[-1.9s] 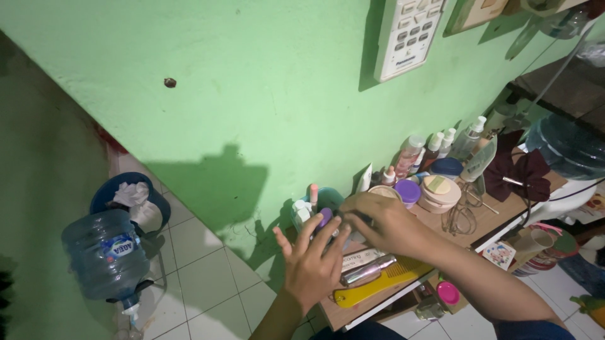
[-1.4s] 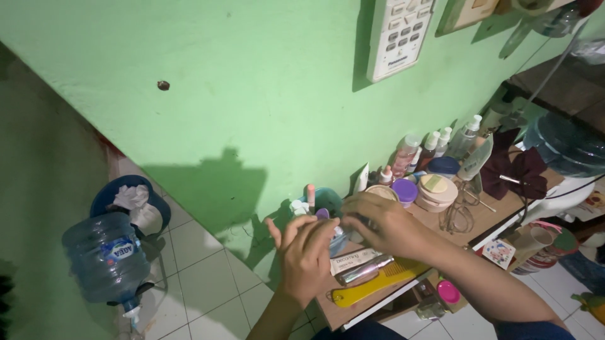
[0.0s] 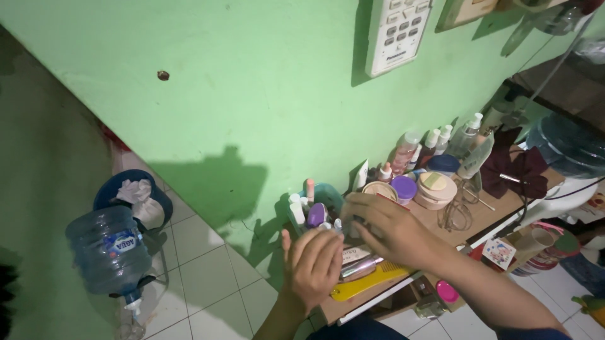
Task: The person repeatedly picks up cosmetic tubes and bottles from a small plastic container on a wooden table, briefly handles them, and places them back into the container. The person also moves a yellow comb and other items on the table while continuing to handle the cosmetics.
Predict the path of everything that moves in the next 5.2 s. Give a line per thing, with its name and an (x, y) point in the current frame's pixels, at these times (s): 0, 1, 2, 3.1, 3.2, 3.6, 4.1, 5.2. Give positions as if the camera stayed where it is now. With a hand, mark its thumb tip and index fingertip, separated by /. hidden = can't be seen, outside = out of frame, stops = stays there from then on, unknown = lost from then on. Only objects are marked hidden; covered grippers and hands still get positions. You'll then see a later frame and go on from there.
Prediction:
small clear pink bottle with green cap: (360, 268) (370, 264) (370, 262) (360, 216) (356, 209) (347, 202) (338, 208) (336, 216)
left hand: (341, 245)/(338, 239) (366, 273)/(368, 267) (358, 283)/(363, 263) (344, 225)/(346, 220) (337, 220)/(342, 214) (332, 208)/(335, 201) (329, 212)/(330, 203) (335, 223)/(332, 215)
right hand: (355, 224)/(347, 215) (376, 271)/(369, 257) (382, 269)/(374, 261) (389, 227)/(381, 217) (382, 218)/(373, 211) (357, 204)/(350, 190) (340, 206)/(330, 193) (339, 217)/(324, 208)

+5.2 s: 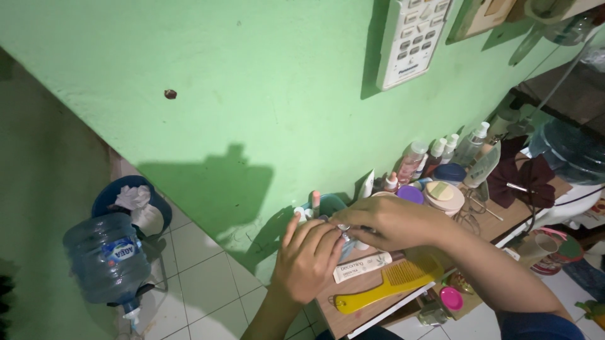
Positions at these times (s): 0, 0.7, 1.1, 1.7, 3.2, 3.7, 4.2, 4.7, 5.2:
slim white cream tube: (362, 267) (362, 267) (362, 267) (376, 265) (367, 261) (376, 266) (388, 258) (382, 226) (361, 200)
left hand: (342, 240)/(340, 232) (348, 247)/(345, 239) (353, 260)/(352, 252) (367, 310)/(374, 278) (363, 306)/(367, 270) (365, 309)/(374, 267) (374, 277)/(377, 264) (361, 233)/(358, 226) (338, 225)/(337, 210)
right hand: (347, 234)/(331, 224) (356, 234)/(348, 229) (375, 249)/(361, 238) (398, 275)/(389, 265) (382, 277)/(380, 266) (390, 280)/(392, 269) (407, 263)/(410, 251) (411, 240)/(415, 222) (391, 209)/(396, 190)

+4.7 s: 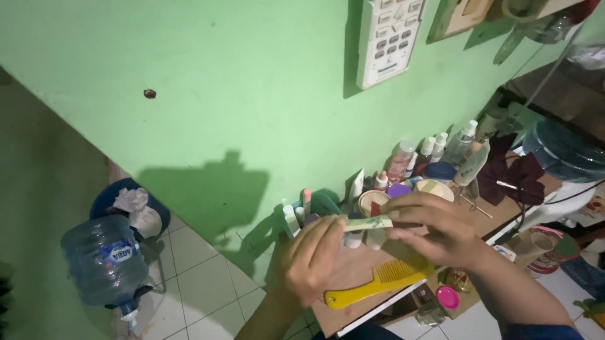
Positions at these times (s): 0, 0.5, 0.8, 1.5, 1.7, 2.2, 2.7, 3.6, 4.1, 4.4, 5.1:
slim white cream tube: (366, 224) (347, 198) (345, 204) (334, 214) (335, 216) hidden hidden (337, 207) stops
red and white squeeze tube: (376, 229) (376, 229) (376, 229) (376, 229) (376, 229) (376, 229) (376, 229) (376, 229) (376, 229) (394, 224) (394, 226)
left hand: (342, 230)/(339, 223) (322, 222)/(321, 208) (328, 227)/(329, 218) (328, 229)/(328, 221) (331, 227)/(330, 220) (331, 227)/(330, 220) (339, 238)/(338, 225) (360, 273)/(367, 258) (373, 269)/(378, 251) (376, 266)/(377, 244) (375, 264)/(375, 243)
right hand: (390, 236)/(392, 218) (372, 206)/(376, 187) (356, 203)/(368, 178) (333, 206)/(347, 207) (333, 206)/(345, 212) (331, 209)/(341, 214) (342, 214)/(339, 210) (387, 232)/(391, 206) (386, 239)/(387, 216) (385, 239)/(387, 221) (384, 244)/(386, 227)

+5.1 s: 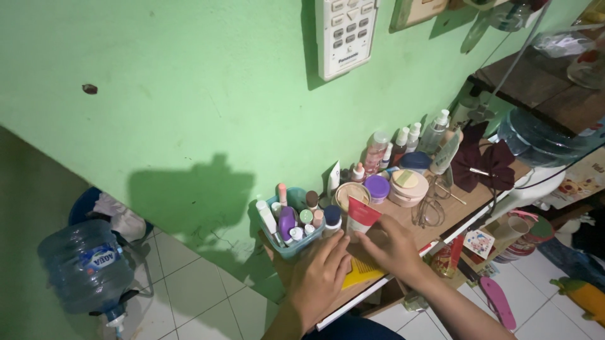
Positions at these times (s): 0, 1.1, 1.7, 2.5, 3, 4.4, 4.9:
red and white squeeze tube: (360, 218) (330, 190) (295, 181) (272, 189) (269, 180) (277, 174) (280, 176)
left hand: (348, 257)/(348, 237) (317, 236)/(314, 232) (279, 224)/(279, 212) (281, 220)/(276, 209) (285, 218)/(279, 206) (277, 210)/(275, 195) (282, 209)/(276, 192)
right hand: (359, 236)/(360, 219) (356, 204)/(346, 173) (328, 191)/(316, 173) (278, 183)/(288, 185) (272, 180)/(273, 175) (273, 181)/(301, 166) (276, 174)/(306, 161)

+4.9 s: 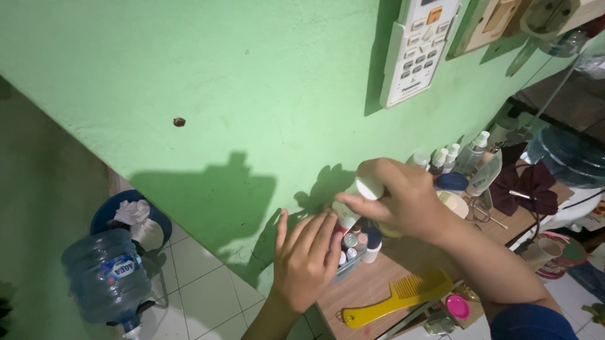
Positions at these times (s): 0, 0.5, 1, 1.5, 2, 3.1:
red and white squeeze tube: (353, 205) (355, 202) (342, 208) (341, 207) stops
left hand: (341, 235)/(335, 218) (340, 235)/(337, 218) (333, 235)/(332, 222) (336, 238)/(335, 225) (335, 237)/(334, 222) (341, 254)/(339, 239)
right hand: (342, 201)/(371, 189) (345, 188)/(382, 180) (324, 202)/(346, 190) (332, 208)/(341, 188) (331, 217)/(335, 193) (358, 212)/(352, 195)

